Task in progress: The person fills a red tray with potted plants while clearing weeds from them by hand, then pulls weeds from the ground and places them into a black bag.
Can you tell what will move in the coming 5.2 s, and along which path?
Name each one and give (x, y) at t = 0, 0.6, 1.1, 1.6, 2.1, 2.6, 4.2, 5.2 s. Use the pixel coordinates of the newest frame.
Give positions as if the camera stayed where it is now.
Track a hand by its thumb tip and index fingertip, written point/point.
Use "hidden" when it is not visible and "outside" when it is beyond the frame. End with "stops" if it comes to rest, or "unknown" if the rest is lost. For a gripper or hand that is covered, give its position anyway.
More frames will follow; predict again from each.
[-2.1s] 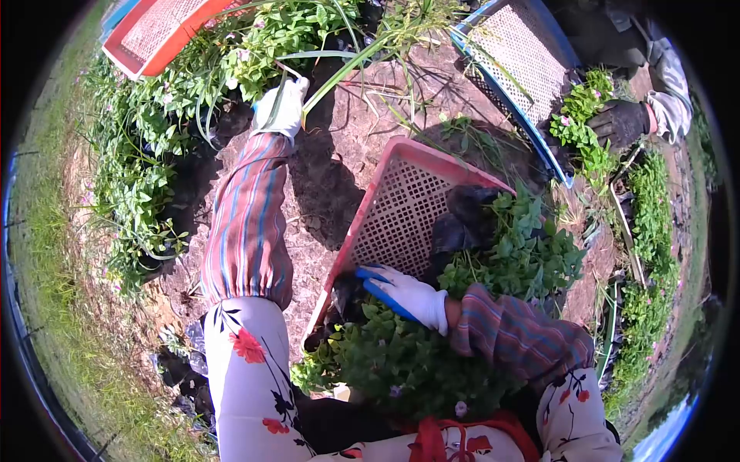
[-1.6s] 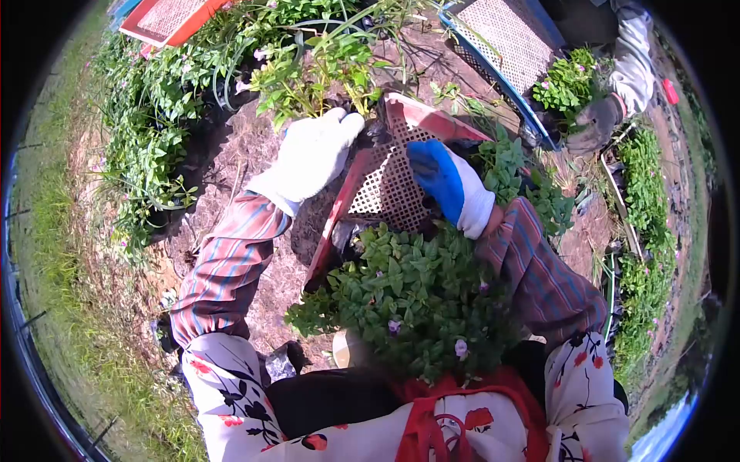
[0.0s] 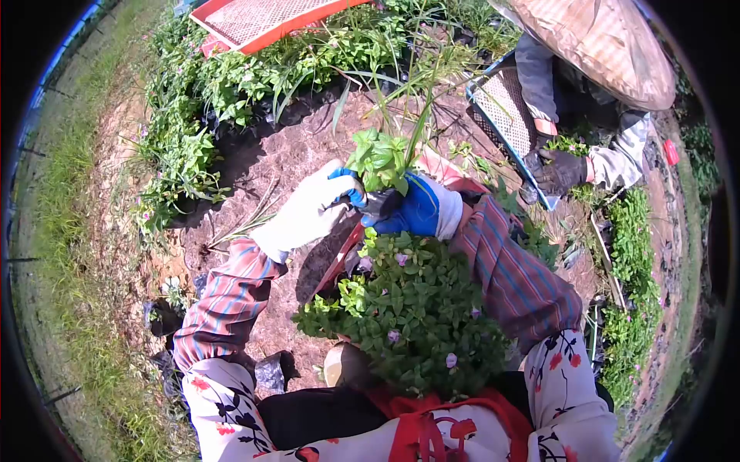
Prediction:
small green plant in black pot: (379, 185) (340, 188) (374, 128) (330, 171) (390, 157) (401, 222) hidden hidden
long grass weed: (416, 127) (283, 147) (224, 196) (265, 219) stops
sparse seedling in black pot: hidden hidden hidden hidden hidden (193, 196) (260, 207) (414, 195)
left hand: (349, 203)/(357, 193) (347, 197)/(342, 201) (288, 207)/(281, 210) (317, 199)/(312, 189) (280, 244)/(272, 239) (217, 213)/(207, 202) (277, 231)/(274, 199) (251, 232)/(244, 219)
right hand: (393, 163)/(366, 177) (364, 212)/(355, 176) (374, 151)/(385, 127) (344, 188)/(340, 149) (410, 160)/(403, 135) (423, 220)/(403, 209) (394, 197)/(380, 180) (427, 197)/(424, 182)

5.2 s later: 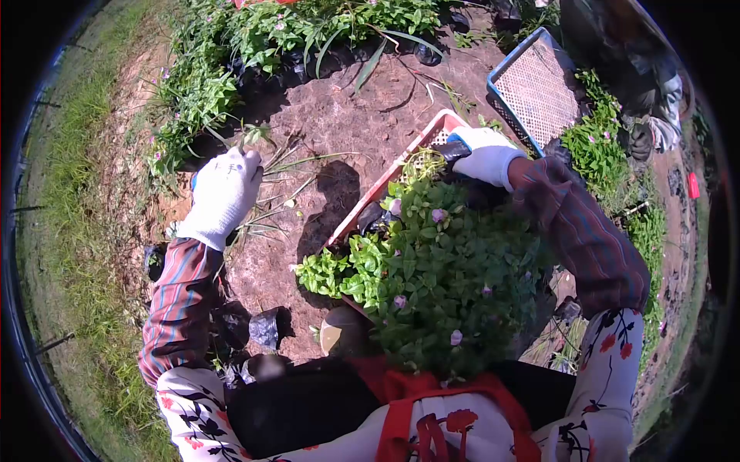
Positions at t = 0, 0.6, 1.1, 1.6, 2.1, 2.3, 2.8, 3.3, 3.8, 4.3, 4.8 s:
sparse seedling in black pot: (442, 158) (386, 155) (382, 180) (442, 136) (472, 144) (486, 155) (442, 171) (421, 175) stops
thin leafy weed: hidden (366, 208) (320, 221) (290, 262) hidden hidden hidden hidden hidden hidden hidden
small black plastic pot: hidden hidden hidden hidden hidden hidden hidden (213, 144) (155, 257) stops
pink-flowered plant in black pot: hidden hidden hidden hidden hidden hidden hidden (167, 155) (167, 155) (167, 155) (159, 169)
left hand: (265, 173)/(259, 159) (371, 172)/(368, 162) (352, 189)/(345, 193) (276, 222)/(273, 219) (408, 168)/(419, 152) (433, 181)/(440, 172) (427, 166)/(425, 164) (235, 156)/(234, 136) (172, 248)/(168, 247) (203, 163)/(198, 154) (185, 157)/(182, 153)
right hand: (454, 162)/(453, 147) (391, 172)/(387, 150) (397, 186)/(375, 164) (454, 138)/(434, 115) (478, 145)/(466, 125) (490, 154)/(477, 141) (460, 173)/(448, 164) (442, 178)/(426, 157) (443, 180)/(427, 157) (441, 182)/(429, 158) (448, 184)/(428, 158)

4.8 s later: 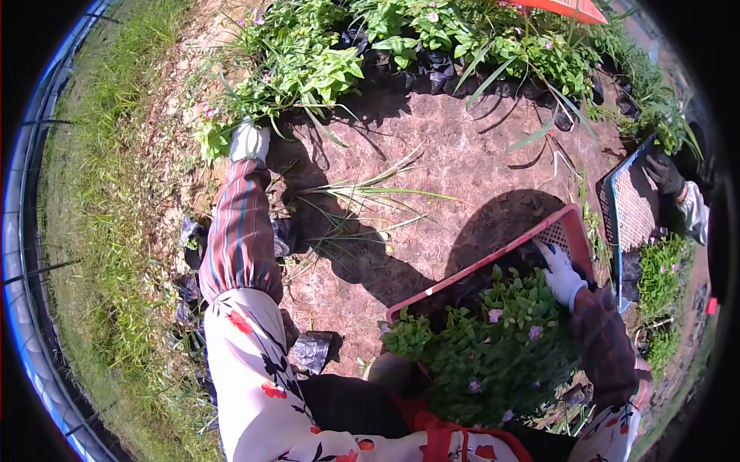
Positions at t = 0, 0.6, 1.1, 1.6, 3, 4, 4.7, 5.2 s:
pink-flowered plant in black pot: (225, 136) (215, 168) (248, 119) (395, 204) (570, 266) (553, 276) (548, 265) (546, 265)
broad-leaved plant in black pot: (326, 76) (326, 76) (326, 76) (326, 76) (326, 76) (326, 76) (322, 78) (374, 164)
left hand: (262, 129)/(258, 122) (248, 138)/(245, 133) (271, 122)/(263, 119) (402, 218)/(406, 208) (564, 266)/(575, 251) (555, 261)/(575, 251) (340, 120)/(333, 91) (363, 176)/(358, 166)
right hand: (544, 273)/(537, 239) (541, 274)/(538, 243) (542, 274)/(537, 243) (537, 280)/(538, 250) (590, 260)/(585, 246) (562, 272)/(564, 239) (561, 271)/(563, 238) (555, 264)/(559, 237)

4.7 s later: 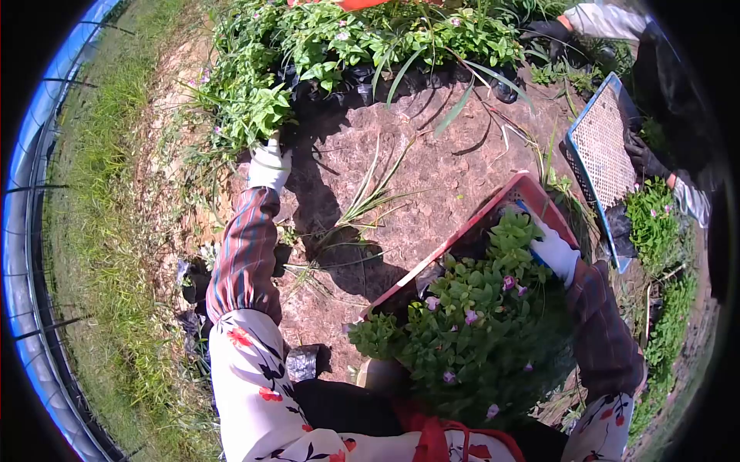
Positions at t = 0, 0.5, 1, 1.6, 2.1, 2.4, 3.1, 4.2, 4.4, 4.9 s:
faded red mesh tray: (480, 295) (480, 295) (480, 295) (480, 295) (482, 296) (486, 299) (486, 304) (580, 399) (558, 439) (515, 436)
pink-flowered plant in black pot: (515, 240) (514, 241) (501, 240) (502, 273) (502, 273) (515, 288) (492, 300) hidden hidden hidden
broad-leaved plant in black pot: (260, 119) (321, 183) (558, 158) (524, 213) (511, 233) (513, 233) (501, 244) hidden hidden hidden
left hand: (288, 151)/(275, 127) (316, 196)/(311, 188) (530, 195)/(538, 184) (509, 232)/(520, 220) (466, 236)/(464, 219) (455, 240)/(459, 224) (452, 237)/(458, 227) (565, 296)/(565, 288) (591, 380)/(589, 374) (587, 388)/(589, 378)
right hand: (529, 243)/(525, 209) (521, 238)/(522, 209) (521, 242)/(527, 213) (526, 194)/(526, 169) (509, 165)/(510, 157) (515, 172)/(512, 150) (560, 370)/(556, 366) (559, 439)/(560, 434) outside outside

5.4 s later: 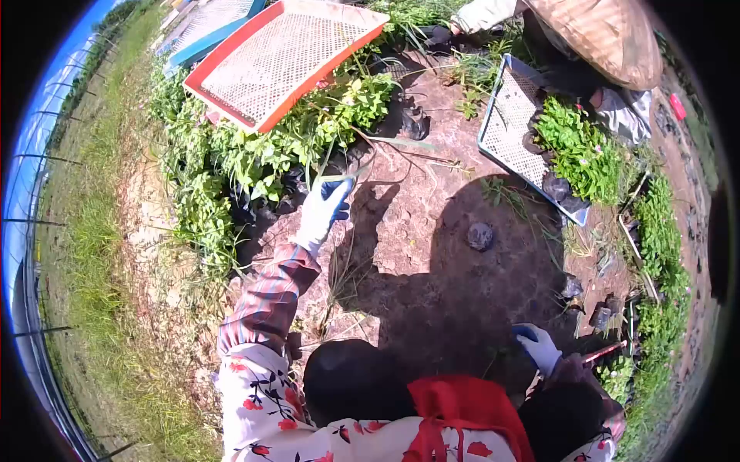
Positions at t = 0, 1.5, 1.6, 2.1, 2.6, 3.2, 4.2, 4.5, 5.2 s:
orange-red tray with white mesh: (281, 60) (318, 159) (345, 226) (378, 265) (406, 259) (405, 260) (411, 248) (419, 240) (420, 239)
small leafy potted plant with grass: hidden hidden hidden hidden hidden hidden (347, 132) (364, 119) (372, 125)
left hand: (346, 183)/(345, 186) (240, 278)/(243, 274) (282, 340)/(282, 336) (300, 252)/(285, 232) (320, 179)/(316, 167) (268, 228)/(258, 204) (349, 167)/(346, 149) (360, 150)/(361, 129) (383, 154)/(381, 142)
right hand: (518, 335)/(514, 325) (488, 146)/(468, 149) (458, 183)/(437, 186) (441, 252)/(434, 233) (484, 235)/(479, 233) (486, 237)/(481, 233) (489, 243)/(486, 235) (489, 241)/(487, 236) (496, 248)/(494, 240)

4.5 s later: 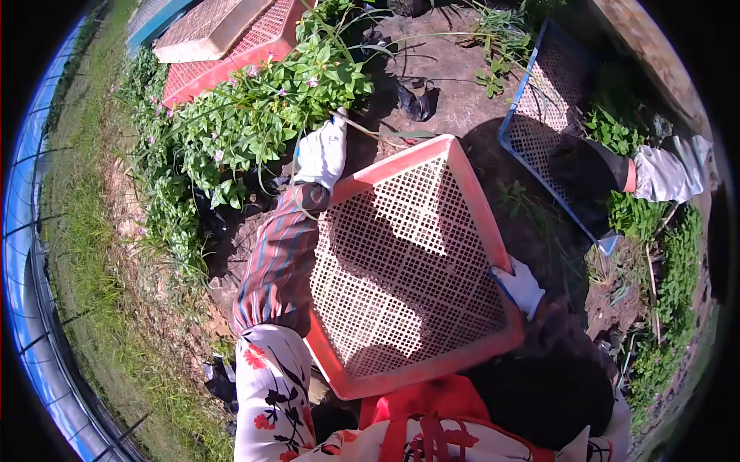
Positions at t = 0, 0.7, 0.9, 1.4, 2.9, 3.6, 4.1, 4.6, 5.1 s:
orange-red tray with white mesh: (405, 268) (403, 272) (383, 254) (393, 266) (382, 253) (392, 245) (380, 255) stops
small leafy potted plant with grass: (341, 98) (341, 118) (427, 221) (480, 298) (479, 303) (479, 303) (479, 303) hidden hidden
bushy potted plant with long grass: hidden (333, 108) (333, 108) (333, 108) (333, 108) (328, 71) (488, 263) (486, 347) (469, 351)
left hand: (339, 137)/(340, 111) (361, 157)/(359, 140) (427, 254)/(430, 241) (472, 318)/(471, 312) (360, 175)/(354, 166) (329, 111)/(322, 97) (430, 242)/(427, 221) (387, 303)/(387, 292) (424, 279)/(428, 269)
right hand: (494, 271)/(494, 258) (501, 283)/(501, 268) (487, 248)/(481, 240) (508, 289)/(494, 273) (487, 243)/(475, 233) (487, 250)/(475, 236) (493, 228)/(480, 218) (476, 266)/(457, 250) (473, 267)/(457, 243)

